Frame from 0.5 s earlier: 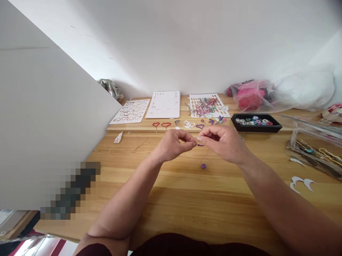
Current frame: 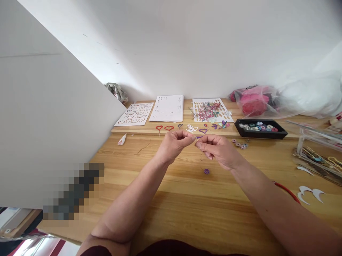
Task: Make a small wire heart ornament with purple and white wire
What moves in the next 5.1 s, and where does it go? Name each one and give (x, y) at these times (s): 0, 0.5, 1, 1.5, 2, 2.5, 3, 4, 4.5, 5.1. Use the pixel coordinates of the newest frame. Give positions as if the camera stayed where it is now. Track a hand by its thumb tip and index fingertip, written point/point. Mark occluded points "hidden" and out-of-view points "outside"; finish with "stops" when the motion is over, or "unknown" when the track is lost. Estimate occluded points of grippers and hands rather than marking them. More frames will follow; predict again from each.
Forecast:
small purple and white wire ornament piece: (197, 137) (199, 147) (198, 139) (200, 147) (198, 137) (201, 150) (197, 136) (196, 139) (202, 144) (203, 150)
left hand: (198, 137)/(193, 140) (197, 146)/(196, 148) (199, 138)/(194, 141) (197, 146)/(196, 148) (198, 137)/(193, 140) (198, 148)/(196, 149) (196, 135)/(193, 139) (195, 138)/(192, 140) (203, 144)/(198, 146) (201, 148)/(199, 150)

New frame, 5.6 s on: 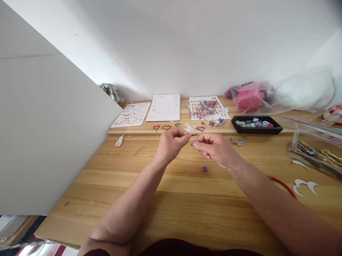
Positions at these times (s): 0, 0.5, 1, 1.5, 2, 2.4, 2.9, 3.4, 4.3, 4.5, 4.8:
small purple and white wire ornament piece: (193, 135) (200, 147) (193, 135) (200, 148) (199, 142) (195, 135) (195, 136) stops
left hand: (192, 135)/(189, 137) (199, 146)/(196, 147) (191, 135)/(189, 137) (198, 146)/(196, 148) (200, 142)/(196, 144) (197, 134)/(192, 137) (197, 136)/(193, 138) (196, 136)/(192, 139) (193, 132)/(192, 140) (194, 133)/(191, 141) (196, 137)/(192, 139)
right hand: (192, 144)/(196, 147) (199, 138)/(202, 143) (193, 142)/(196, 146) (200, 140)/(203, 144) (198, 139)/(201, 141) (195, 136)/(198, 139) (195, 135)/(201, 139) stops

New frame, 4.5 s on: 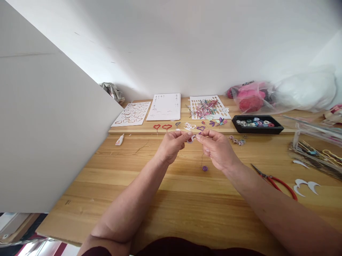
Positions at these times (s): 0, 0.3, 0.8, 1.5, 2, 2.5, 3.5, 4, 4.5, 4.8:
small purple and white wire ornament piece: (192, 138) (194, 137) (195, 136) (195, 136) (194, 134) (195, 146) (195, 142) (200, 155) (200, 163) (207, 178)
left hand: (194, 132)/(192, 140) (197, 136)/(193, 139) (197, 136)/(193, 138) (197, 134)/(192, 138) (194, 133)/(190, 136) (194, 145)/(191, 146) (193, 142)/(191, 144) (201, 155)/(197, 156) (199, 162)/(195, 163) (205, 177)/(202, 177)
right hand: (195, 135)/(201, 139) (196, 135)/(202, 139) (196, 135)/(202, 139) (197, 133)/(200, 138) (192, 138)/(194, 141) (199, 141)/(199, 145) (198, 143)/(199, 147) (199, 149)/(201, 150) (204, 168)/(205, 172) (206, 169)/(207, 172)

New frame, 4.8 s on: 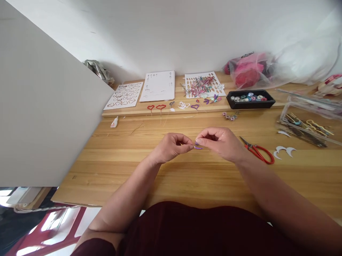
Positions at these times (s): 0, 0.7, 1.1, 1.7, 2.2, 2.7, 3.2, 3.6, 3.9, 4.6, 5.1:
small purple and white wire ornament piece: (197, 148) (194, 144) (195, 142) (197, 149) (191, 139) (194, 141) (197, 149) (191, 137) (196, 147) (191, 140) (196, 146)
left hand: (195, 147)/(193, 148) (192, 144)/(189, 145) (194, 141)/(191, 143) (195, 148)/(193, 148) (189, 139)/(187, 140) (193, 140)/(190, 141) (194, 148)/(192, 149) (189, 137)/(187, 139) (193, 147)/(191, 148) (190, 141)/(187, 142) (195, 145)/(192, 146)
right hand: (196, 140)/(197, 143) (197, 140)/(196, 143) (194, 139)/(196, 142) (197, 139)/(197, 142) (192, 145)/(192, 149) (193, 143)/(195, 146) (196, 141)/(197, 144) (190, 146)/(193, 150) (196, 141)/(196, 143) (194, 144)/(194, 147) (194, 140)/(195, 143)

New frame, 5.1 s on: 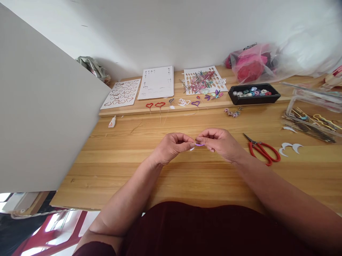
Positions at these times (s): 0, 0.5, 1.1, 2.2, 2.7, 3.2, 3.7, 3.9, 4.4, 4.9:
small purple and white wire ornament piece: (198, 145) (192, 140) (193, 137) (193, 142) (196, 139) (197, 146) (193, 135) (193, 140) (196, 139) (195, 144)
left hand: (197, 145)/(194, 145) (190, 140)/(189, 141) (192, 137)/(188, 138) (190, 141)/(190, 143) (193, 140)/(191, 141) (194, 145)/(194, 147) (190, 136)/(188, 137) (190, 140)/(191, 142) (194, 139)/(192, 141) (193, 143)/(195, 146)
right hand: (195, 139)/(197, 142) (195, 145)/(195, 148) (191, 145)/(195, 148) (196, 144)/(196, 148) (194, 142)/(197, 144) (198, 142)/(199, 146) (191, 145)/(196, 149) (194, 145)/(197, 149) (195, 142)/(199, 143) (197, 145)/(200, 148)

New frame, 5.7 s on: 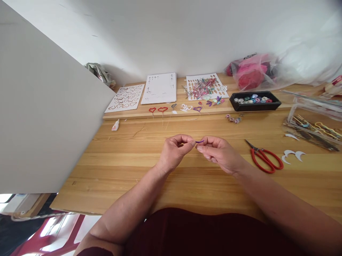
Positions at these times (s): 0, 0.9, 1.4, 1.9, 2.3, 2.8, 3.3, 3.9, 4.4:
small purple and white wire ornament piece: (198, 142) (196, 143) (196, 145) (197, 143) (195, 143) (195, 145) (195, 145) (193, 138) (200, 151)
left hand: (196, 142)/(193, 143) (199, 143)/(195, 145) (197, 142)/(196, 146) (200, 145)/(196, 144) (198, 143)/(195, 145) (198, 143)/(195, 145) (197, 143)/(195, 144) (191, 139)/(189, 140) (199, 150)/(195, 150)

